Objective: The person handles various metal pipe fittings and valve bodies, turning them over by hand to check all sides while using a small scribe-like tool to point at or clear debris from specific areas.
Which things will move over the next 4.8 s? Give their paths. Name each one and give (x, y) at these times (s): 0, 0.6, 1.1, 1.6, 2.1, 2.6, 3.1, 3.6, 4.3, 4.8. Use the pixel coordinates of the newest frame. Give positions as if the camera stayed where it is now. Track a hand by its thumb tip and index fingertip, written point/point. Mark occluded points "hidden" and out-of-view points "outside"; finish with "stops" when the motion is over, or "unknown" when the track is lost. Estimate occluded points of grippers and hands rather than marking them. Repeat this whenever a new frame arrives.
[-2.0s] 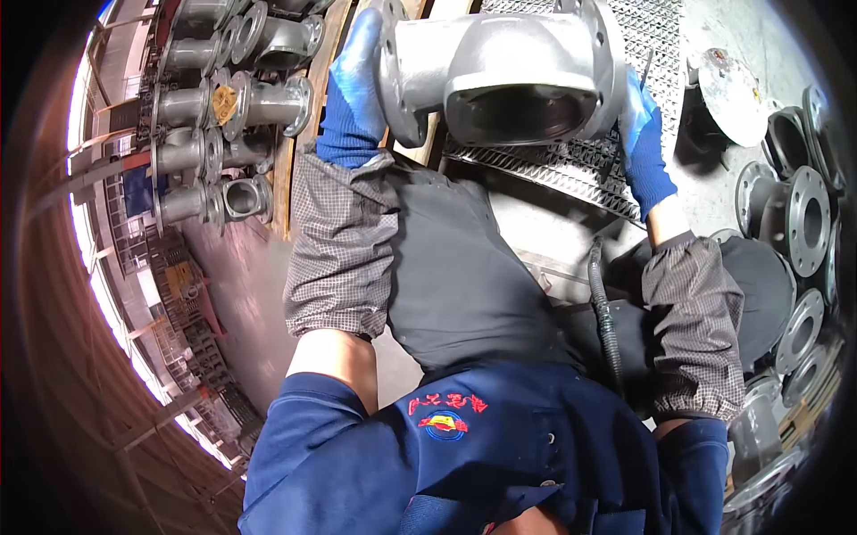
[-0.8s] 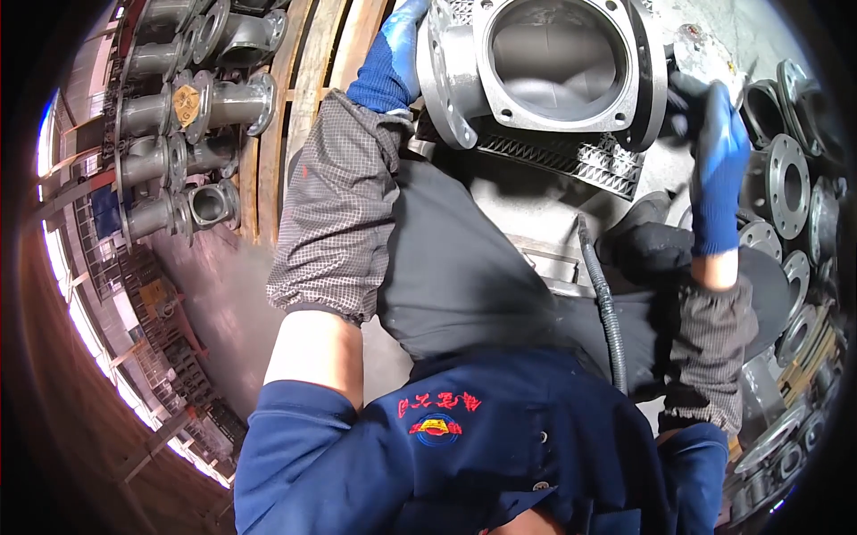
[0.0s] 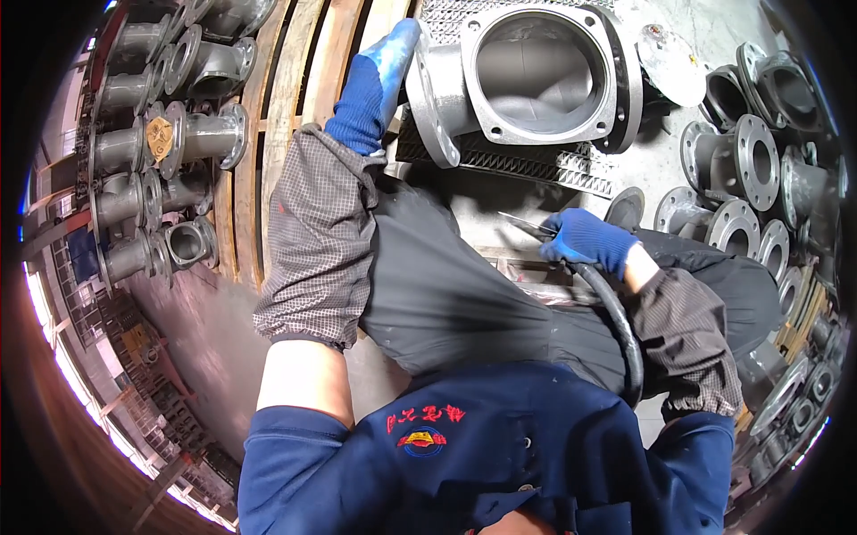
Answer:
thin metal scraper with black handle: (536, 229) (477, 121) (448, 107) (512, 160) (486, 157) hidden hidden hidden hidden hidden
pneumatic pencil grinder with ribbed hose: (556, 243) (438, 120) (415, 122) (488, 157) (466, 158) (463, 162) (459, 159) (459, 152) (454, 163) (448, 146)
left hand: (412, 34)/(423, 37) (404, 75)/(429, 44) (404, 87)/(421, 71) (392, 73)/(428, 60) (406, 82)/(425, 63) (410, 84)/(426, 64) (422, 89)/(424, 61) (434, 98)/(431, 59) (415, 90)/(428, 65) (399, 76)/(429, 61)
right hand: (543, 250)/(546, 241) (436, 155)/(441, 123) (405, 127)/(401, 156) (496, 183)/(483, 141) (472, 180)/(463, 140) (467, 181)/(463, 139) (463, 182)/(459, 140) (460, 179)/(462, 136) (460, 186)/(461, 141) (450, 179)/(455, 132)

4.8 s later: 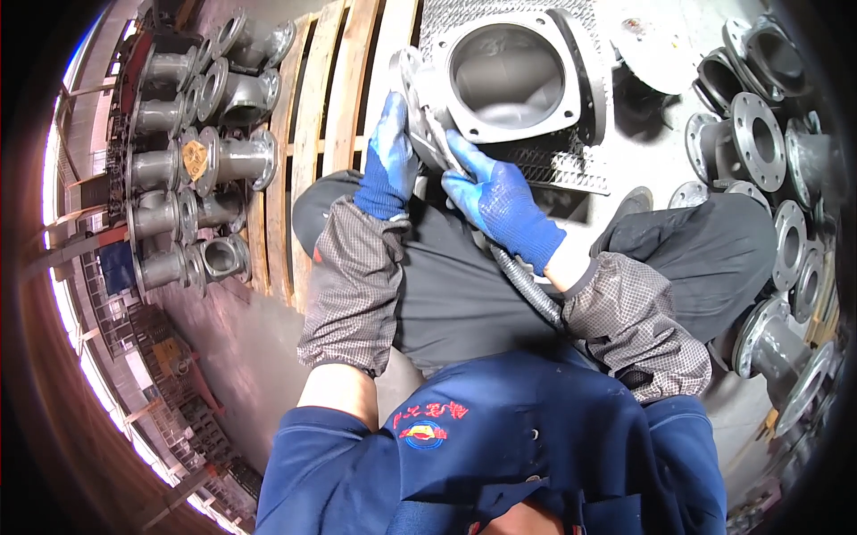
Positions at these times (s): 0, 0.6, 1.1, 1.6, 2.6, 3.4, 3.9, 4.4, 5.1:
gray flanged metal valve body: (498, 87) (498, 84) (498, 84) (496, 60) (488, 102) stops
thin metal scraper with black handle: hidden (483, 169) (664, 146) (623, 76) (616, 170) (673, 116) (689, 132) (688, 135) (579, 15)
pneumatic pencil grinder with ribbed hose: (451, 158) (454, 184) (636, 177) (582, 222) stops
left hand: (396, 97)/(422, 82) (427, 150)/(490, 163) (392, 93)/(396, 74) (390, 39)/(420, 45) (407, 49)/(424, 49) (390, 61)/(404, 44) (380, 59)/(397, 44) (387, 58)/(403, 42) (397, 40)/(420, 36)
right hand: (446, 183)/(449, 142) (470, 208)/(454, 245) (630, 146)/(618, 159) (611, 64)/(602, 70) (613, 100)/(598, 114) (665, 120)/(657, 112) (691, 139)/(686, 120) (690, 143)/(686, 123) (586, 22)/(556, 20)

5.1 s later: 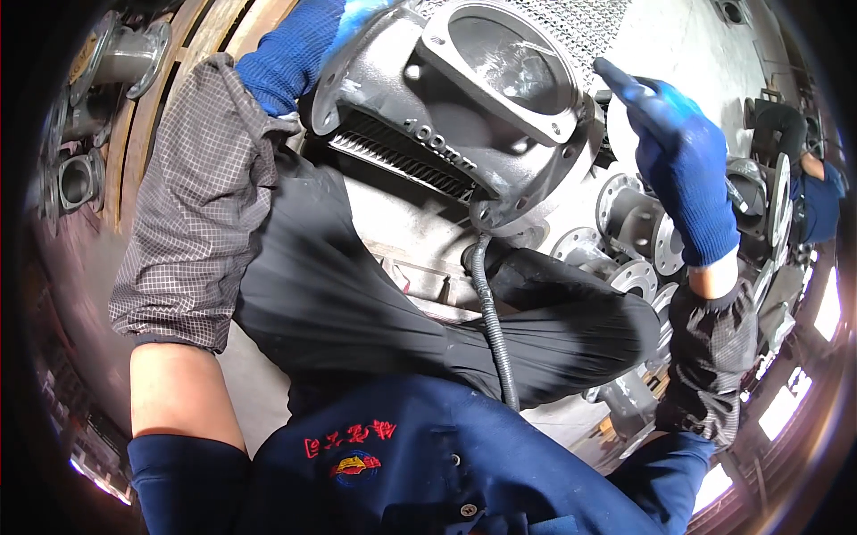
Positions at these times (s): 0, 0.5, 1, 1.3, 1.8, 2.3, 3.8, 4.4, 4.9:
gray flanged metal valve body: (462, 110) (457, 111) (469, 112) (456, 112) (452, 114) (451, 109) (476, 58) (512, 21) (444, 33)
thin metal scraper with black handle: (640, 94) (624, 77) (622, 72) (614, 69) (606, 56) (611, 58) (621, 80) (618, 101) (573, 91)
right hand: (638, 103)/(613, 80) (584, 82)/(568, 65) (585, 75)/(572, 59) (586, 76)/(566, 64) (570, 56)/(551, 49) (566, 55)/(557, 50) (617, 78)/(611, 64) (607, 109)/(603, 90) (570, 85)/(542, 68)

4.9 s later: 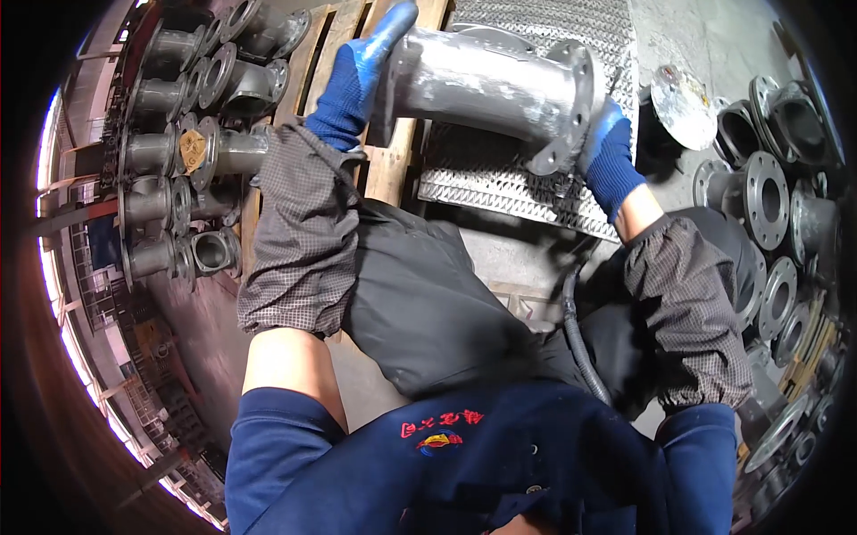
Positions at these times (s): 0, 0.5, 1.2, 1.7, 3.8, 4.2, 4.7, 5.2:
gray flanged metal valve body: (485, 91) (478, 136) (473, 127) (469, 126) (487, 172) (510, 207) (573, 182) (588, 132)
thin metal scraper with black handle: (609, 96) (647, 55) (485, 122) (515, 161) (590, 173) (652, 184) (688, 146) (685, 129)
left hand: (391, 27)/(399, 4) (415, 68)/(403, 58) (368, 48)/(406, 58) (372, 67)/(397, 62) (448, 63)/(465, 54) (417, 131)/(420, 101) (509, 125)/(507, 103) (613, 45)/(583, 32)
right hand: (603, 93)/(577, 88) (614, 53)/(605, 42) (478, 46)/(452, 31) (517, 116)/(488, 93) (578, 188)/(597, 135) (628, 193)/(629, 146) (671, 148)/(672, 125) (680, 93)/(662, 94)

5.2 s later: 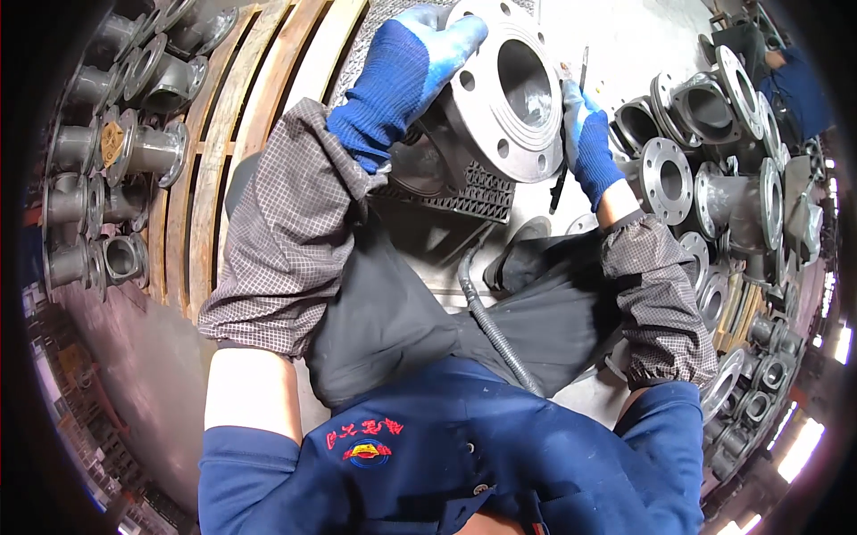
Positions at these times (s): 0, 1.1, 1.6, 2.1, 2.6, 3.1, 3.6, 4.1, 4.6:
gray flanged metal valve body: (475, 114) (396, 62) (400, 76) (408, 78) (377, 111) (430, 128) (483, 149) (491, 119) (435, 91)
thin metal scraper with black handle: (576, 114) (476, 99) (496, 105) (520, 114) (475, 57) (553, 111) (599, 146) (577, 111) (554, 78)
left hand: (495, 25)/(475, 22) outside (324, 115)/(348, 131) outside/(393, 12) (290, 79)/(319, 82) (361, 72)/(382, 63) (537, 93)/(518, 77) (496, 45)/(509, 22) (378, 8)/(397, 9)
right hand: (571, 81)/(556, 85) (499, 13)/(482, 21) (468, 4)/(464, 3) (492, 65)/(489, 61) (462, 67)/(464, 57) (532, 104)/(527, 95) (580, 134)/(568, 129) (578, 116)/(570, 104) (535, 56)/(521, 67)

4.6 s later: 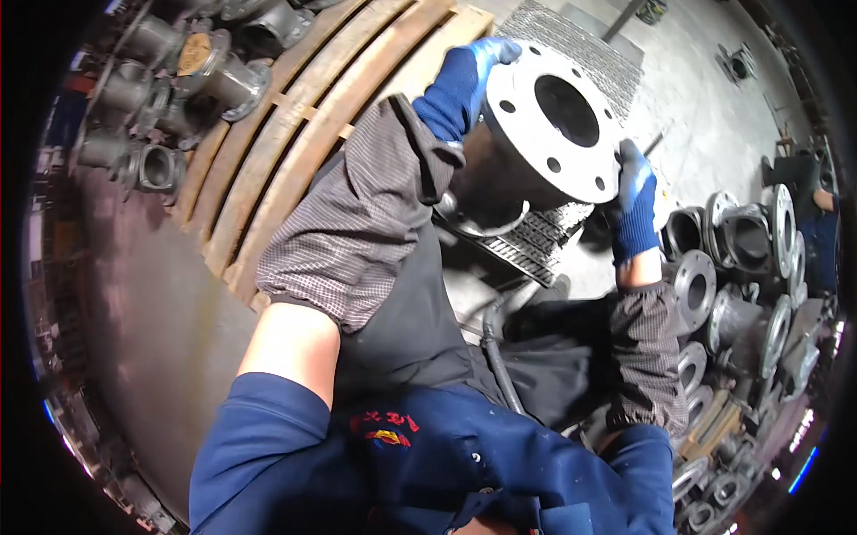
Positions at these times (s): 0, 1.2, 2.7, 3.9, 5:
gray flanged metal valve body: (529, 144) (577, 170) (568, 176) (458, 128) (248, 164)
thin metal scraper with black handle: (632, 171) (663, 190) (662, 161) (560, 153) (310, 124)
left hand: (515, 48)/(527, 55) (634, 80)/(630, 76) (626, 94)/(631, 73) (421, 52)/(424, 66) (211, 155)/(209, 152)
right hand: (624, 145)/(608, 149) (671, 207)/(662, 172) (630, 153)/(654, 147) (556, 113)/(537, 113) (288, 115)/(284, 110)

